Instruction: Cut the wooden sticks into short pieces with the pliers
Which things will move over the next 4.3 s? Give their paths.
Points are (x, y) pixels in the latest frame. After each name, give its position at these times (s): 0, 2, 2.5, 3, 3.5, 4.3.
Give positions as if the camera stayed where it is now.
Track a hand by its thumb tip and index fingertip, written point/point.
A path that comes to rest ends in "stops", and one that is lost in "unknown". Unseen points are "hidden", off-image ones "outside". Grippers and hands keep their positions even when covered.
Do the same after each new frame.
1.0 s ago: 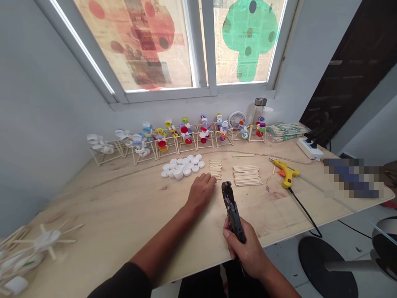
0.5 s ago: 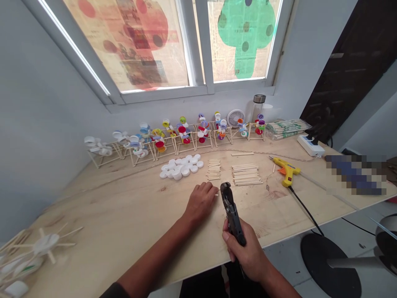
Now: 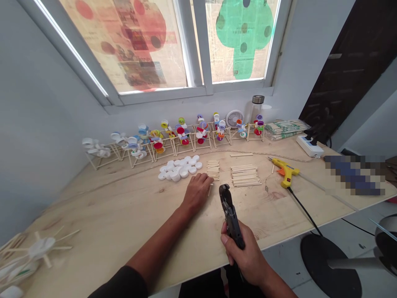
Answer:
black cutting pliers: (231, 216) (304, 223) (309, 225) (274, 219) (267, 222) (265, 223)
left hand: (209, 185)/(211, 184) (274, 176)/(272, 168) (270, 179)/(268, 172) (210, 189)/(208, 187) (208, 189)/(207, 183) (205, 182)/(203, 182)
right hand: (222, 234)/(223, 236) (290, 226)/(282, 223) (292, 230)/(286, 226) (261, 230)/(257, 225) (253, 231)/(252, 225) (251, 234)/(250, 229)

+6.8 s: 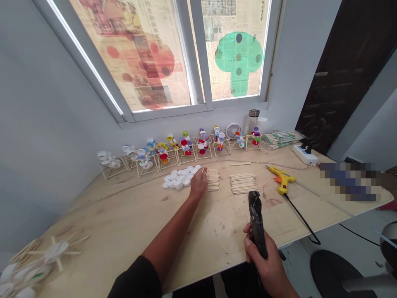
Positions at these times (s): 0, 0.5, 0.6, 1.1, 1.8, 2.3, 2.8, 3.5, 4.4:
left hand: (205, 173)/(209, 169) (206, 165)/(208, 162) (208, 165)/(209, 161) (207, 166)/(210, 162) (216, 166)/(217, 164) (207, 168)/(210, 165) (205, 166)/(207, 162) (207, 169)/(209, 165) (241, 199)/(241, 195)

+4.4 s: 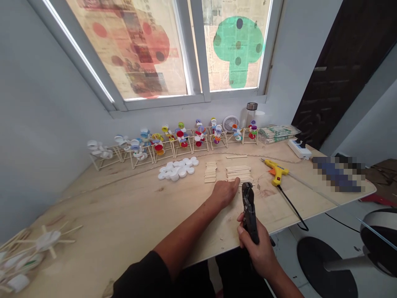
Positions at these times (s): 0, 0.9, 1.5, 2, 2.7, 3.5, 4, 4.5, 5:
black cutting pliers: (249, 213) (253, 205) (230, 182) (223, 181) (228, 181) (231, 183) (231, 183) (234, 186) (237, 210)
long wooden stick: (241, 180) (227, 195) (216, 194) (211, 196) (214, 197) (216, 196) (216, 196) (210, 194) (202, 189)
short wooden stick: hidden (216, 201) (206, 198) (206, 204) (208, 208) (209, 207) (208, 208) (203, 211) hidden
left hand: (236, 190)/(236, 186) (224, 204)/(221, 210) (212, 200)/(212, 209) (211, 207)/(205, 220) (212, 201)/(215, 208) (212, 202)/(216, 210) (212, 202)/(215, 209) (209, 198)/(211, 205) (198, 198)/(198, 204)
right hand: (240, 227)/(238, 222) (241, 213)/(241, 208) (217, 194)/(220, 187) (210, 199)/(213, 190) (214, 195)/(219, 188) (215, 194)/(220, 187) (216, 195)/(220, 189) (219, 198)/(224, 188) (226, 229)/(226, 216)

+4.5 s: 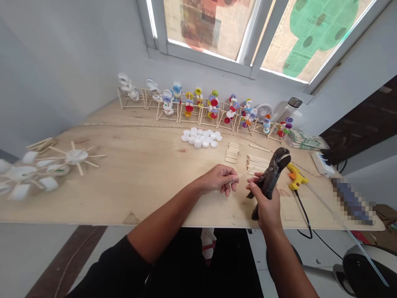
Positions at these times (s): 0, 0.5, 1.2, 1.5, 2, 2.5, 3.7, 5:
black cutting pliers: (270, 178) (269, 200) (253, 201) (250, 199) (249, 197) (250, 196) (245, 188) (249, 191)
long wooden stick: (242, 175) (245, 169) (249, 181) (247, 182) (246, 179) (247, 179) (241, 172) (237, 174)
short wooden stick: (231, 188) hidden hidden hidden hidden hidden hidden (227, 168)
left hand: (241, 179)/(238, 185) (242, 175)/(236, 181) (249, 185)/(241, 194) (246, 184)/(238, 192) (245, 182)/(236, 192) (245, 181)/(238, 191) (240, 173)/(235, 177) (230, 169)/(231, 170)
right hand: (252, 183)/(256, 176) (255, 213)/(254, 202) (242, 217)/(240, 205) (240, 214)/(238, 204) (239, 211)/(236, 204) (240, 209)/(236, 204) (237, 200)/(238, 204) (239, 203)/(239, 205)

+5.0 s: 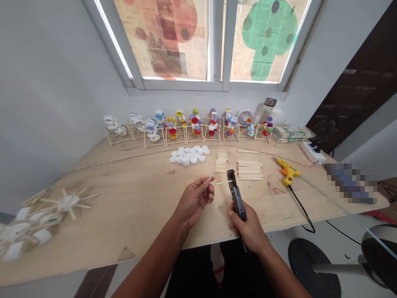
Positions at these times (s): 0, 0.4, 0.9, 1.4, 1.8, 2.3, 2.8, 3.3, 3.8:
black cutting pliers: (237, 197) (234, 198) (234, 199) (234, 201) (232, 204) (232, 209) (230, 208) (228, 204) (228, 202)
long wooden stick: (223, 183) (222, 185) (228, 183) (227, 185) (226, 187) (231, 191) (231, 190) (228, 186) (229, 184)
left hand: (211, 180)/(215, 180) (224, 186)/(218, 187) (222, 188)/(223, 189) (220, 189)/(221, 192) (219, 193)/(220, 196) (220, 196)/(222, 199) (221, 194)/(219, 200) (219, 190)/(219, 194) (217, 192)/(219, 191)
right hand: (229, 211)/(231, 213) (228, 214)/(230, 215) (229, 215)/(229, 216) (230, 218)/(227, 214) (229, 221)/(227, 216) (230, 225)/(229, 221) (229, 223)/(231, 221) (227, 218)/(229, 219) (227, 216)/(229, 218)

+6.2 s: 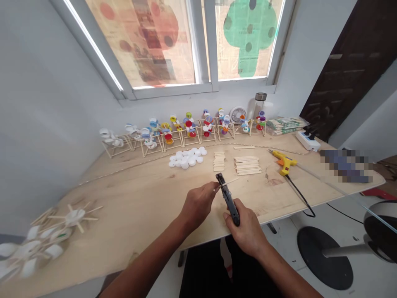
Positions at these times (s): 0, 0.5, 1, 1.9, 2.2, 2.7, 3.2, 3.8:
black cutting pliers: (228, 200) (228, 198) (225, 195) (252, 190) stops
long wooden stick: (227, 183) (227, 181) (231, 172) hidden hidden hidden hidden hidden
left hand: (217, 191)/(221, 189) (218, 187)/(220, 192) (214, 185)/(218, 183) (228, 175)/(230, 176) (230, 175)/(232, 176) (218, 175)/(219, 175) (218, 177)/(218, 175) (217, 172)/(219, 173)
right hand: (228, 215)/(228, 212) (228, 213)/(229, 211) (226, 208)/(228, 210) (243, 198)/(241, 198) stops

